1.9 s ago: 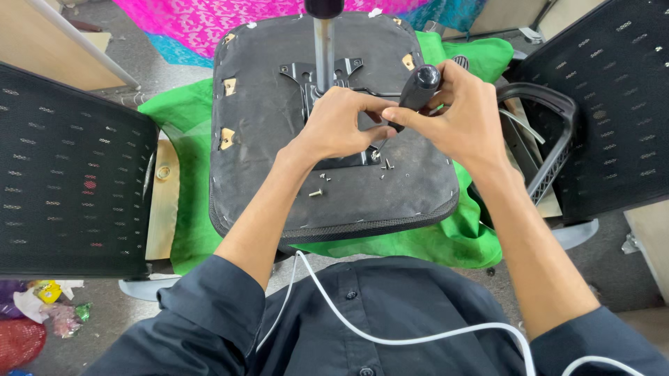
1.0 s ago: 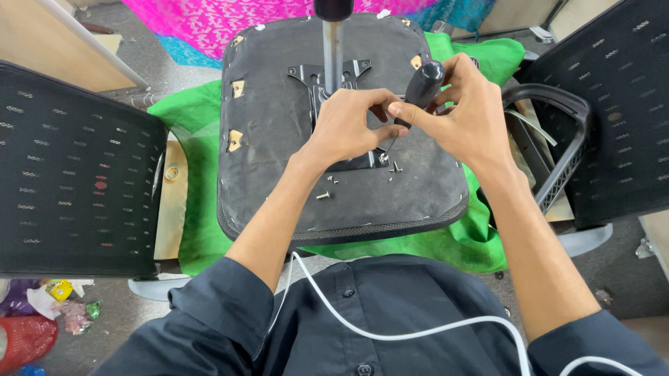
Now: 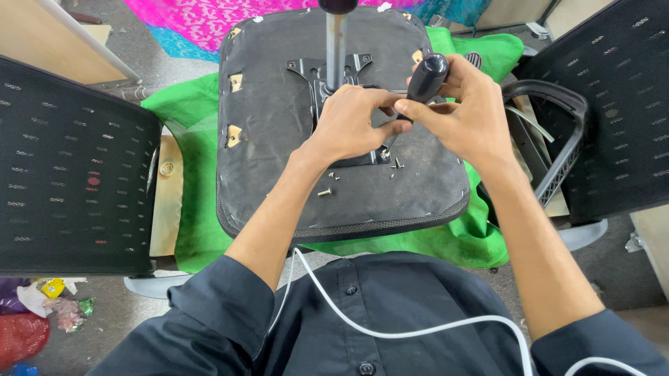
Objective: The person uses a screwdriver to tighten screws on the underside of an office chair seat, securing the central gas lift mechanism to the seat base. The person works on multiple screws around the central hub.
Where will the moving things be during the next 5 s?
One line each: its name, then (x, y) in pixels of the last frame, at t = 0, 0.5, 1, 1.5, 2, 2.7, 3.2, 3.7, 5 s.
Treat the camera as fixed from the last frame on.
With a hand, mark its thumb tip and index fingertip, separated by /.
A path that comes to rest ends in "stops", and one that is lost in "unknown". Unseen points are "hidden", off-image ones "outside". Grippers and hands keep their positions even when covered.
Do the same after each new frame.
right hand: (400, 106)/(421, 68) (410, 113)/(422, 70) (402, 123)/(416, 69) (396, 123)/(416, 72) (399, 118)/(425, 72) (407, 119)/(417, 66) (405, 121)/(418, 70) (407, 123)/(422, 70) (397, 115)/(419, 78)

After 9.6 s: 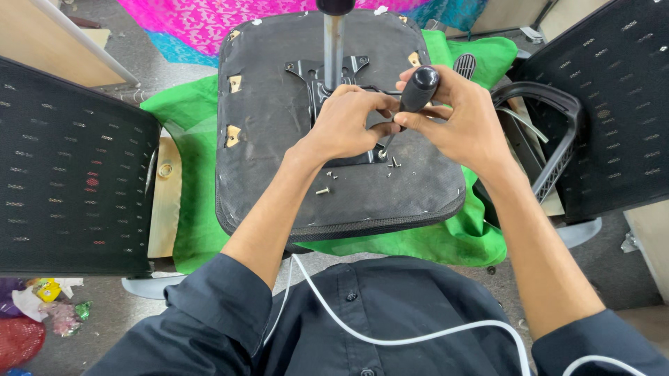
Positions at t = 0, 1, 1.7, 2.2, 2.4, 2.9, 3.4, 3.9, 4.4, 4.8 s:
right hand: (403, 123)/(413, 82) (393, 120)/(421, 95) (399, 121)/(409, 86) (403, 120)/(414, 75) (400, 120)/(422, 88) (399, 120)/(421, 93) (397, 123)/(419, 91) (401, 122)/(420, 90) (398, 120)/(415, 86) (400, 122)/(407, 80)

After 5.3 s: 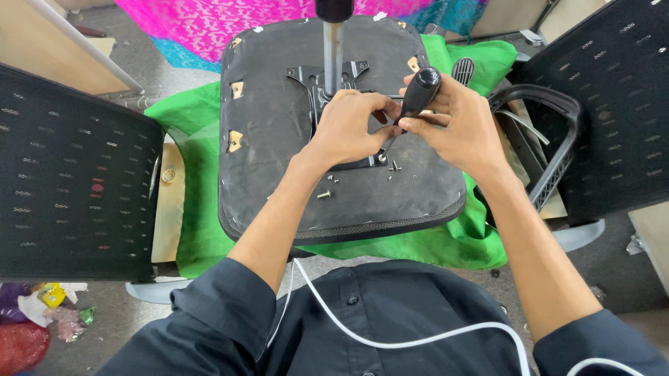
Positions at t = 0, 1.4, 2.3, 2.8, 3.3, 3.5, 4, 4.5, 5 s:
right hand: (403, 125)/(409, 81) (397, 126)/(411, 90) (397, 126)/(420, 93) (394, 127)/(418, 93) (393, 129)/(419, 98) (398, 123)/(411, 87) (391, 123)/(412, 85) (393, 125)/(416, 90) (387, 123)/(415, 93)

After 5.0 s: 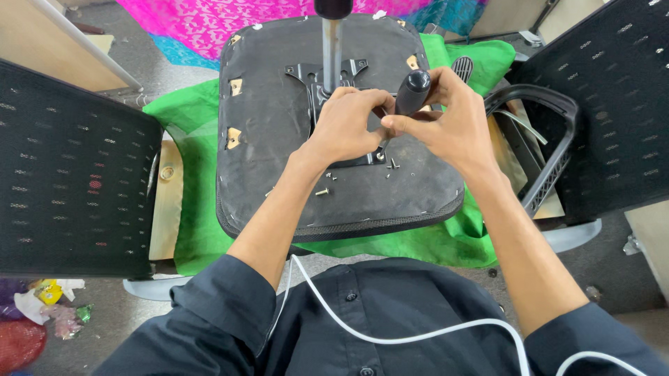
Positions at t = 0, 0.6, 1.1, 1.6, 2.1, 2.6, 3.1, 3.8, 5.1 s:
right hand: (387, 121)/(416, 91) (386, 122)/(415, 87) (381, 121)/(416, 91) (394, 119)/(409, 85) (382, 122)/(407, 86) (384, 117)/(419, 87) (388, 114)/(414, 78) (386, 113)/(407, 77) (389, 114)/(406, 73)

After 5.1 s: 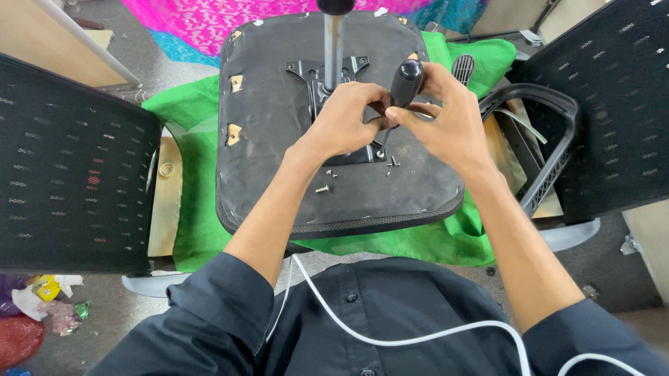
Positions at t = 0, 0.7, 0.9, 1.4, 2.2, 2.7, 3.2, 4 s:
right hand: (391, 112)/(408, 71) (388, 117)/(410, 77) (393, 114)/(406, 80) (384, 120)/(409, 79) (388, 114)/(414, 63) (387, 107)/(427, 81) (395, 112)/(415, 63) (393, 111)/(416, 66)

